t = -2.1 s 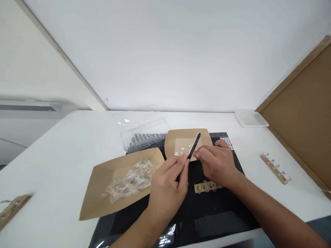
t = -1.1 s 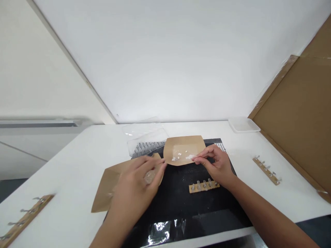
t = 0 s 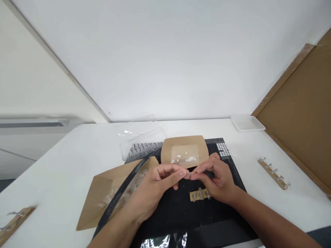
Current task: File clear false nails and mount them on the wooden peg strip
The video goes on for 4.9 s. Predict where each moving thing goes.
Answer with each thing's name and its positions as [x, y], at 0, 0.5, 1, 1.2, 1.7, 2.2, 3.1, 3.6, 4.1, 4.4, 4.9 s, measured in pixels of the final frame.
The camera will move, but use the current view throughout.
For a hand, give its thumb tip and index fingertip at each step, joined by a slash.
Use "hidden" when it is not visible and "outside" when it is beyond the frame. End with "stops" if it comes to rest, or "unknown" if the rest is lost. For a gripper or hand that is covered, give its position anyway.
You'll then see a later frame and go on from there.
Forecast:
clear false nail: [188, 175] [192, 170] [199, 157] [201, 157] [204, 156] [227, 174] [222, 201] [221, 202] [223, 189] stops
left hand: [188, 171]/[188, 179] [175, 159]/[176, 165] [177, 161]/[177, 164] [175, 159]/[176, 160] [177, 161]/[178, 161] [167, 158]/[174, 141] [215, 207]/[215, 208] [216, 210]/[219, 216] [215, 205]/[216, 202] [210, 203]/[216, 202] [211, 209]/[212, 218]
right hand: [192, 174]/[196, 176] [192, 172]/[197, 172] [203, 158]/[198, 149] [206, 156]/[199, 151] [201, 161]/[201, 152] [223, 181]/[224, 170] [216, 217]/[219, 195] [215, 217]/[218, 197] [223, 197]/[220, 182] [220, 194]/[219, 180] [219, 197]/[219, 182]

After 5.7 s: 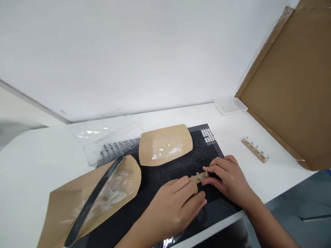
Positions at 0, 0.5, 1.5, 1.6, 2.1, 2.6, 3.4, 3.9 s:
left hand: [203, 199]/[204, 197] [205, 204]/[203, 199] [206, 206]/[202, 203] [206, 207]/[202, 203] [207, 207]/[201, 203] [210, 211]/[203, 205] [203, 202]/[190, 207] [202, 202]/[190, 203]
right hand: [203, 180]/[205, 170] [203, 182]/[204, 168] [208, 180]/[209, 179] [208, 179]/[210, 180] [207, 180]/[207, 181] [208, 176]/[212, 185] [209, 177]/[211, 178] [208, 183]/[204, 164]

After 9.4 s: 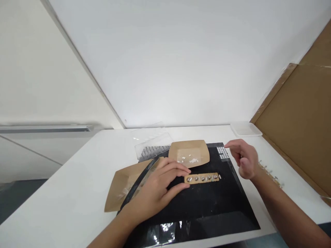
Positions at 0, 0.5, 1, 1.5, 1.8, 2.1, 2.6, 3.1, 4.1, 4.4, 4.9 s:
wooden peg strip with bare pegs: [202, 178] [213, 179] [210, 181] stops
left hand: [187, 184]/[191, 178] [201, 186]/[203, 183] [198, 189]/[201, 187] [197, 188]/[201, 184] [196, 187]/[201, 184] [197, 186]/[201, 182] [203, 190]/[201, 180] [198, 179]/[202, 177] [187, 174]/[196, 162] [191, 172]/[190, 155] [202, 190]/[204, 176]
right hand: [240, 159]/[226, 148] [215, 170]/[208, 160] [213, 170]/[207, 164] [209, 172]/[204, 167] [209, 172]/[204, 167] [208, 173]/[203, 164] [213, 156]/[208, 145] [209, 157]/[206, 162] [209, 161]/[199, 156] [207, 171]/[197, 155] [204, 188]/[186, 193]

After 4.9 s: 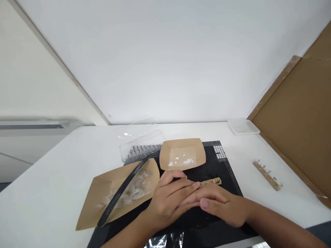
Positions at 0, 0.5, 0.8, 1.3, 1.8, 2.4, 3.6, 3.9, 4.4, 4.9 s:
left hand: [198, 200]/[201, 183] [192, 196]/[202, 181] [193, 199]/[205, 184] [195, 197]/[204, 189] [186, 181]/[195, 175] [183, 179]/[193, 166] [192, 195]/[193, 171] [191, 204]/[214, 219] [193, 212]/[210, 210] [188, 205]/[202, 198]
right hand: [201, 202]/[178, 207] [213, 209]/[183, 207] [225, 200]/[183, 207] [228, 202]/[190, 206] [207, 172]/[207, 170] [210, 160]/[201, 161] [211, 158]/[207, 158] [213, 153]/[206, 154] [215, 155]/[210, 153] [215, 156]/[207, 150]

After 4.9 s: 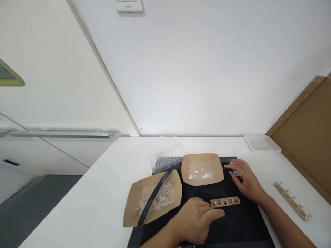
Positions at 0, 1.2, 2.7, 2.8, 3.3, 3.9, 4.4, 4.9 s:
left hand: [210, 219]/[223, 214] [204, 189]/[208, 186] [151, 161]/[146, 158] [151, 161]/[146, 157] [157, 152]/[153, 152] [162, 153]/[158, 151] [159, 158]/[156, 153] unknown
right hand: [233, 173]/[225, 166] [231, 170]/[232, 154] stops

